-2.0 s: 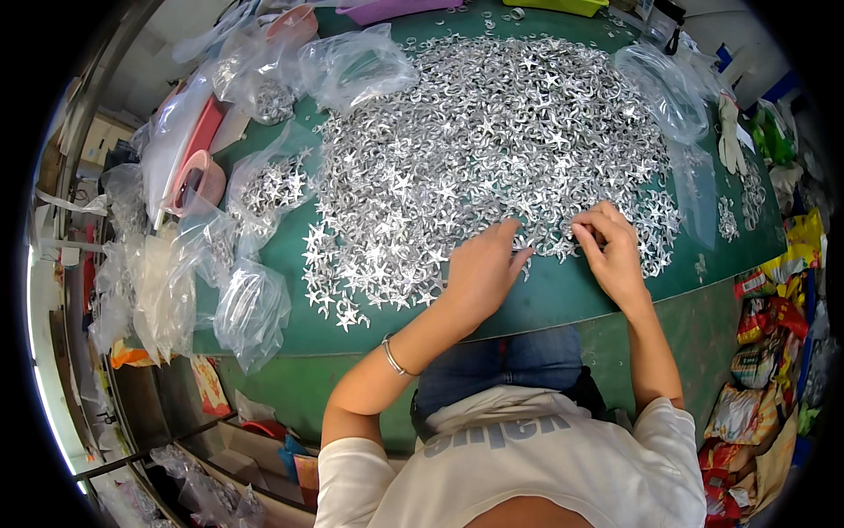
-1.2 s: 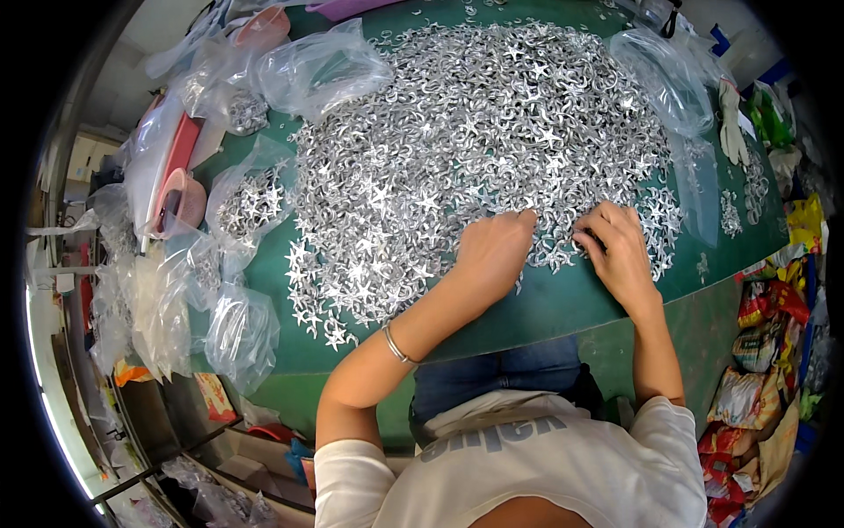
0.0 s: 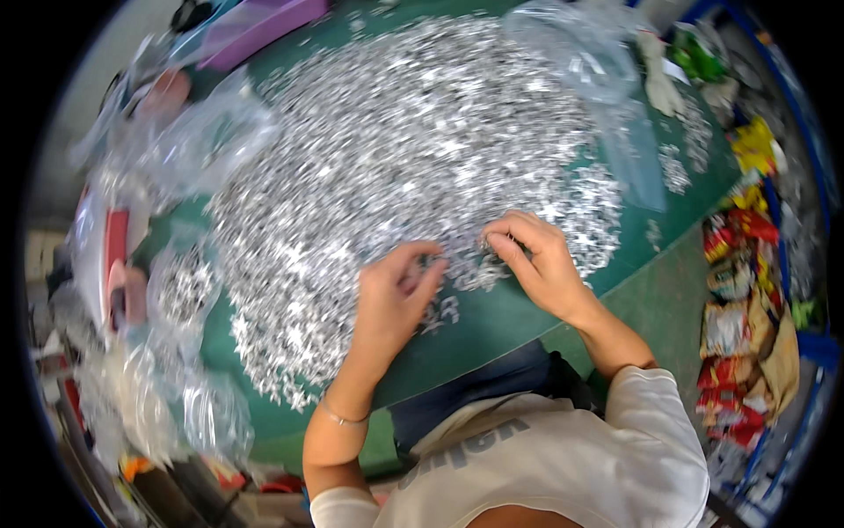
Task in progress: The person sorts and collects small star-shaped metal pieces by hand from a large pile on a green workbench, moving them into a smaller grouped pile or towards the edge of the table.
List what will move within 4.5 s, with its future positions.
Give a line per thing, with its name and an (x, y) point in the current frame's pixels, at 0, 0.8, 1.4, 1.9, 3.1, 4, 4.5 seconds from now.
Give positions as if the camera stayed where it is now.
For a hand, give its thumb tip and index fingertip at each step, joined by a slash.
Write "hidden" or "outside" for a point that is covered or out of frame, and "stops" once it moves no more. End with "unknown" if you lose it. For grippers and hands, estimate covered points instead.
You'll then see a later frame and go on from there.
left hand: (439, 265)/(437, 252) (426, 255)/(423, 235) (377, 246)/(378, 236) (421, 253)/(418, 244) (395, 231)/(392, 231) (391, 225)/(389, 226) (435, 249)/(439, 231)
right hand: (491, 241)/(488, 235) (535, 230)/(534, 225) (459, 256)/(466, 247) (474, 239)/(483, 239) (451, 245)/(441, 242) (433, 242)/(433, 236) (456, 221)/(450, 242)

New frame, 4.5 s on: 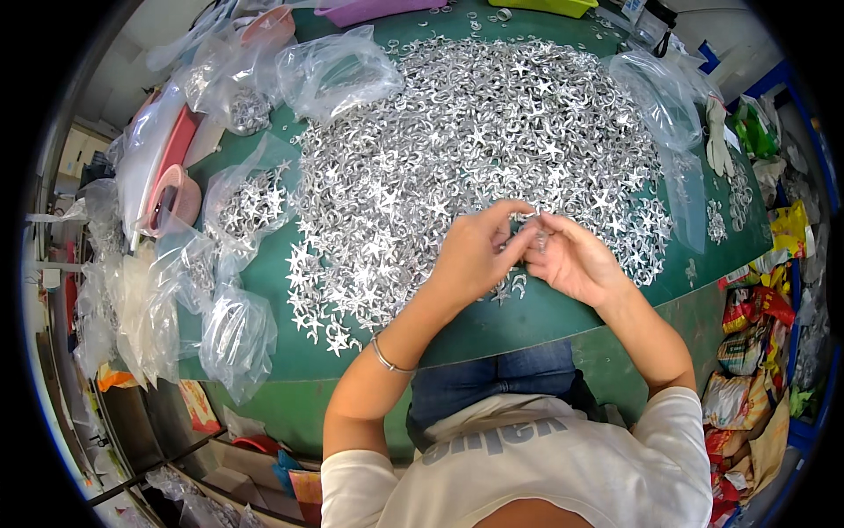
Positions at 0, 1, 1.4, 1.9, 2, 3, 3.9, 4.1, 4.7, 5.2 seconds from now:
thin curved silver metal piece: hidden hidden hidden hidden hidden hidden hidden hidden (467, 200) (516, 230)
left hand: (522, 227)/(528, 213) (455, 188)/(456, 179) (451, 187)/(440, 171) (449, 173)/(445, 157) (451, 173)/(446, 157) (455, 215)/(453, 202) (446, 209)/(446, 201) (448, 209)/(447, 197) (466, 209)/(462, 192) (510, 241)/(509, 232)
right hand: (543, 210)/(535, 225) (511, 183)/(511, 178) (494, 209)/(495, 204) (496, 214)/(485, 206) (495, 213)/(485, 205) (484, 220)/(488, 213) (504, 199)/(501, 195) (517, 192)/(513, 188) (527, 187)/(521, 190) (537, 222)/(526, 222)

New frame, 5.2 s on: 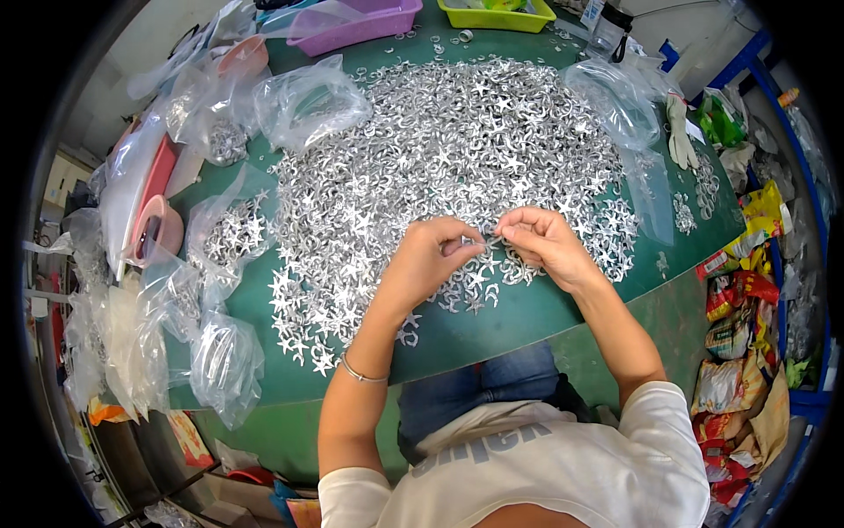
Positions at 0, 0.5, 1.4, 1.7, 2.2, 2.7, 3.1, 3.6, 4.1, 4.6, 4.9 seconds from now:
large silver open ring: hidden hidden hidden hidden hidden hidden hidden hidden hidden (426, 281) (427, 300)
left hand: (480, 252)/(477, 243) (487, 252)/(487, 238) (283, 358)/(279, 358) (260, 372)/(260, 375) (476, 336)/(474, 329) (495, 329)/(490, 303) (484, 334)/(482, 318) (455, 326)/(456, 319) (449, 274)/(443, 257) (429, 272)/(433, 253) (411, 272)/(423, 254)
right hand: (504, 231)/(494, 233) (507, 238)/(505, 233) (526, 201)/(520, 196) (521, 202)/(515, 197) (487, 327)/(482, 308) (637, 215)/(639, 217) (661, 196)/(662, 197) (639, 216)/(641, 216) (486, 261)/(480, 241) (521, 267)/(513, 253) (490, 277)/(488, 261)

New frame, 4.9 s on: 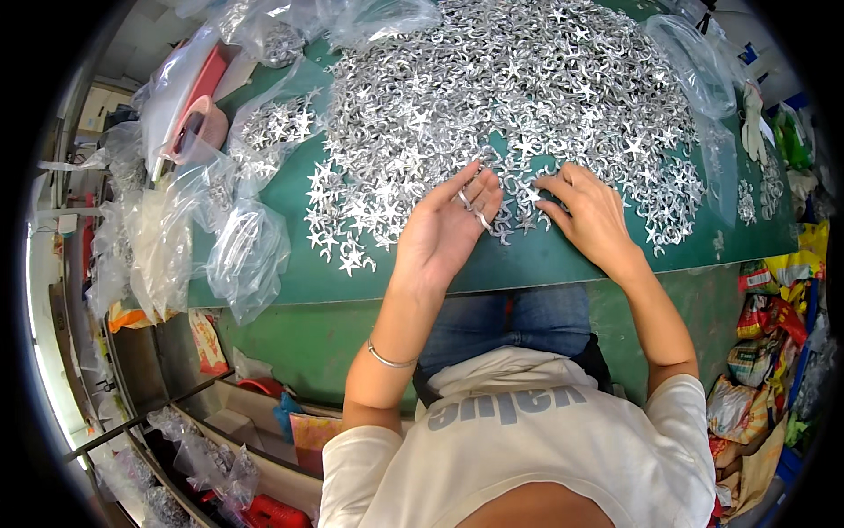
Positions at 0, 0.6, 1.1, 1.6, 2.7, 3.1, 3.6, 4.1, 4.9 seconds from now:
large silver open ring: (475, 213) (469, 242) (484, 259) (491, 273) hidden hidden hidden hidden hidden
bunch of tiny silver metal pieces: hidden hidden hidden hidden hidden hidden (477, 286) (462, 271) (497, 257)
left hand: (462, 177)/(478, 164) (455, 216)/(478, 193) (472, 224)/(505, 215) (463, 230)/(521, 220) (256, 263)/(247, 253) (288, 273)/(279, 251) (464, 258)/(500, 245) (455, 279)/(471, 241) (513, 270)/(509, 221)
right hand: (545, 204)/(546, 186) (536, 227)/(541, 214) (540, 231)/(541, 231) (536, 254)/(537, 228) (512, 272)/(508, 262) (546, 238)/(537, 239) (506, 301)/(468, 279) (529, 202)/(523, 190) (519, 225)/(481, 218)

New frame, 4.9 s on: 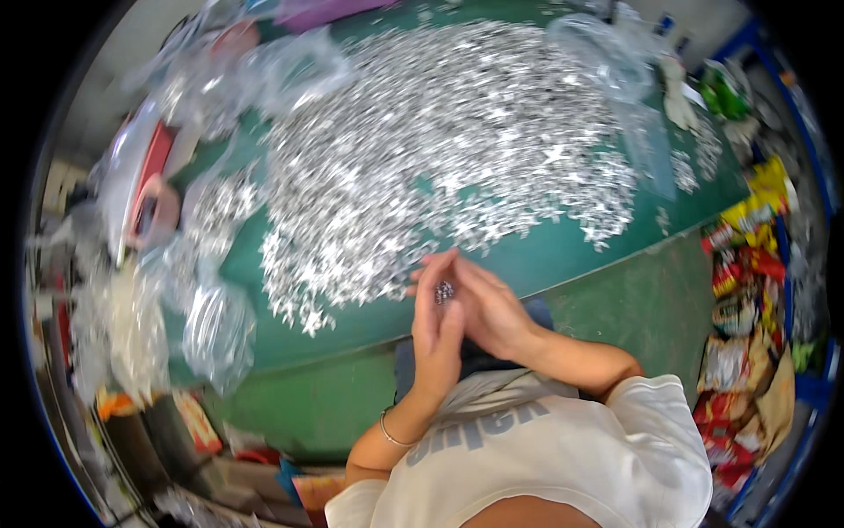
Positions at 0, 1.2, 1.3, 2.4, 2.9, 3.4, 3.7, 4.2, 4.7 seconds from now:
left hand: (460, 301)/(449, 256) (478, 262)/(491, 226) (476, 263)/(489, 227) (468, 281)/(475, 259) unknown
right hand: (461, 257)/(425, 258) (553, 195)/(556, 157) (537, 198)/(545, 157) (514, 187)/(520, 179) (517, 212)/(516, 194) (536, 195)/(523, 183) (508, 219)/(509, 208) (533, 191)/(528, 189) (530, 195)/(527, 194)

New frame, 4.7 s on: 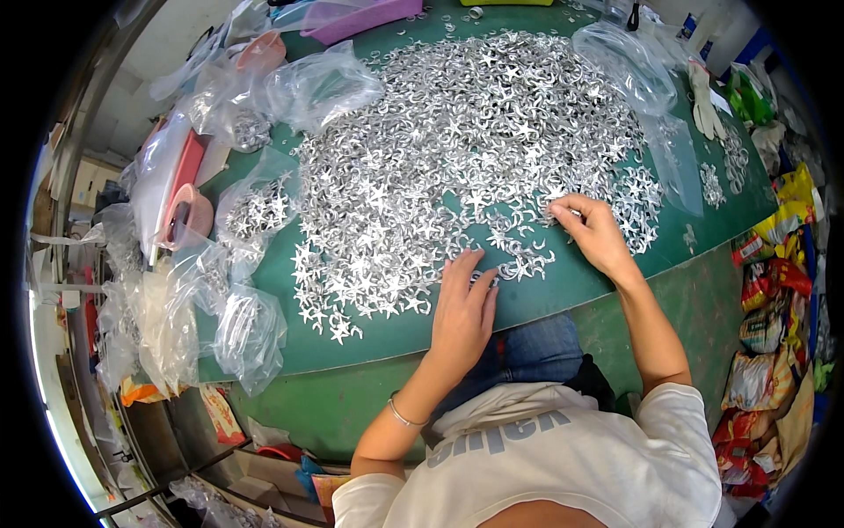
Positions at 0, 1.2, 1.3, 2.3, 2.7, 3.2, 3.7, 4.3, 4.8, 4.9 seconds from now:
left hand: (492, 291)/(495, 271) (494, 293)/(497, 274) (494, 293)/(497, 274) (533, 258)/(542, 225) (533, 247)/(543, 214) (546, 271)/(554, 237) (511, 263)/(522, 231) (534, 266)/(543, 247) (503, 256)/(510, 243) (500, 255)/(505, 242)
right hand: (552, 211)/(550, 209) (554, 238)/(557, 227) (556, 236)/(557, 227) (557, 251)/(560, 236) (601, 224)/(604, 213) (608, 229)/(614, 209) (596, 236)/(597, 221) (629, 197)/(635, 193) (600, 234)/(601, 227) (610, 232)/(612, 226)

